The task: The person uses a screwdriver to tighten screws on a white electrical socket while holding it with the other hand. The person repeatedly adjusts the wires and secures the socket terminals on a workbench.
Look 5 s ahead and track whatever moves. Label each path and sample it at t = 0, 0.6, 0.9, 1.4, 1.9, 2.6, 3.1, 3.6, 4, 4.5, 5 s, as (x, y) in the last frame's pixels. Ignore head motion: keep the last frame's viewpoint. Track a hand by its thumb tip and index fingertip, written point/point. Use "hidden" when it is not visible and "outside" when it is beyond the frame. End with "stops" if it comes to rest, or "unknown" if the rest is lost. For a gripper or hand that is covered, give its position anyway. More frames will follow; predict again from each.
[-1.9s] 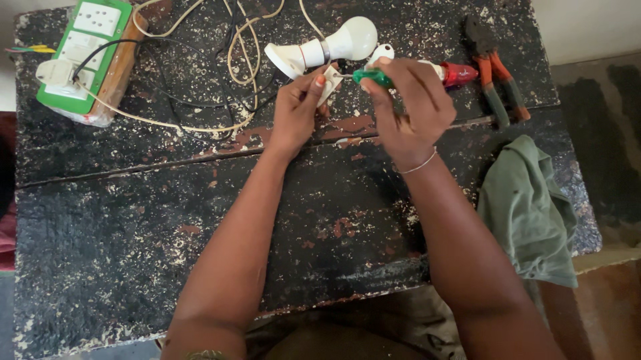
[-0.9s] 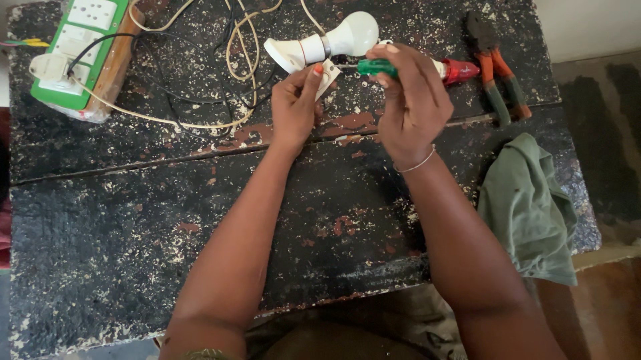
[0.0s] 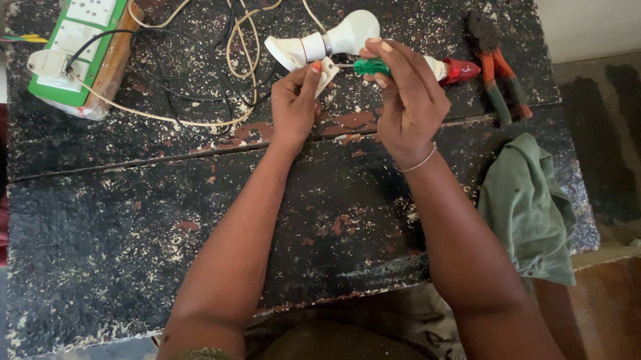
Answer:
green-handled screwdriver: (364, 66) (363, 68) (363, 68) (378, 61) (380, 63) (379, 62) (373, 63) (370, 65) (375, 69) (370, 75) (373, 70)
small white electrical socket: (324, 76) (326, 74) (328, 73) (330, 75) (327, 76) (329, 76) (328, 77) (329, 78) (329, 80) (328, 84) (298, 82)
left hand: (314, 67)/(329, 76) (317, 67)/(326, 65) (322, 69)/(327, 60) (323, 67)/(330, 67) (316, 66)/(329, 69) (319, 67)/(333, 76) (318, 67)/(331, 71) (321, 69)/(329, 69) (321, 71)/(329, 72) (321, 73)/(332, 78) (287, 63)/(307, 76)
right hand: (379, 67)/(379, 42) (370, 68)/(377, 49) (360, 73)/(381, 58) (392, 56)/(402, 36) (388, 63)/(411, 42) (391, 59)/(406, 39) (386, 61)/(395, 39) (383, 60)/(390, 38) (372, 63)/(390, 52) (366, 74)/(388, 51) (381, 73)/(418, 47)

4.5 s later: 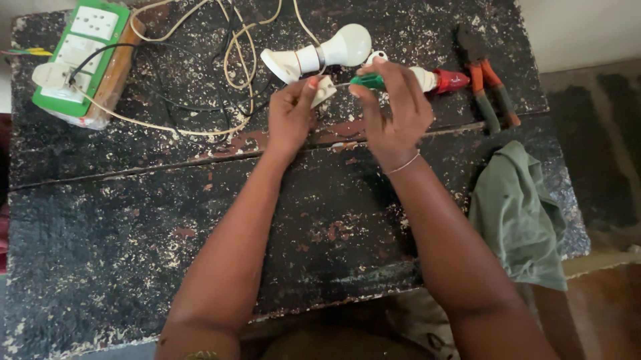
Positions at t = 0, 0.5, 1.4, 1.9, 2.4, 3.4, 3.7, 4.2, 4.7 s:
small white electrical socket: (322, 91) (294, 90) (284, 97) (293, 86) (305, 80) (312, 90) stops
left hand: (316, 80)/(327, 86) (283, 71)/(302, 83) (260, 68)/(294, 94) (266, 66)/(301, 78) (298, 76)/(308, 75) (302, 79)/(308, 86) stops
right hand: (357, 82)/(376, 60) (372, 80)/(405, 56) (350, 87)/(376, 61) (355, 85)/(383, 60) (372, 87)/(398, 76) (359, 93)/(380, 75) (361, 94)/(377, 77) stops

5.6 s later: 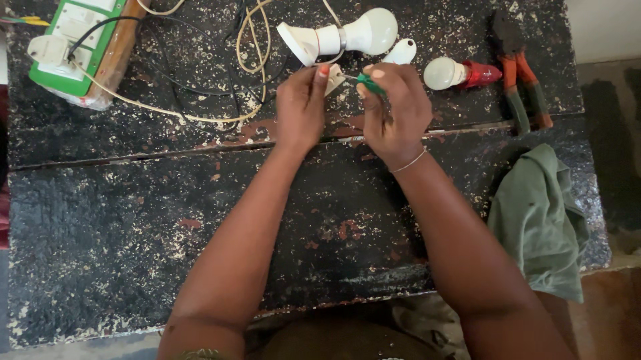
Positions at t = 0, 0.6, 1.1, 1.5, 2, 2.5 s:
green-handled screwdriver: (366, 81) (379, 68) (372, 75) (380, 74) (379, 73) (380, 64)
right hand: (362, 83)/(374, 72) (371, 64)/(390, 43) (366, 73)/(386, 58) (378, 72)/(400, 57) (371, 67)/(397, 53) (378, 56)/(392, 33)

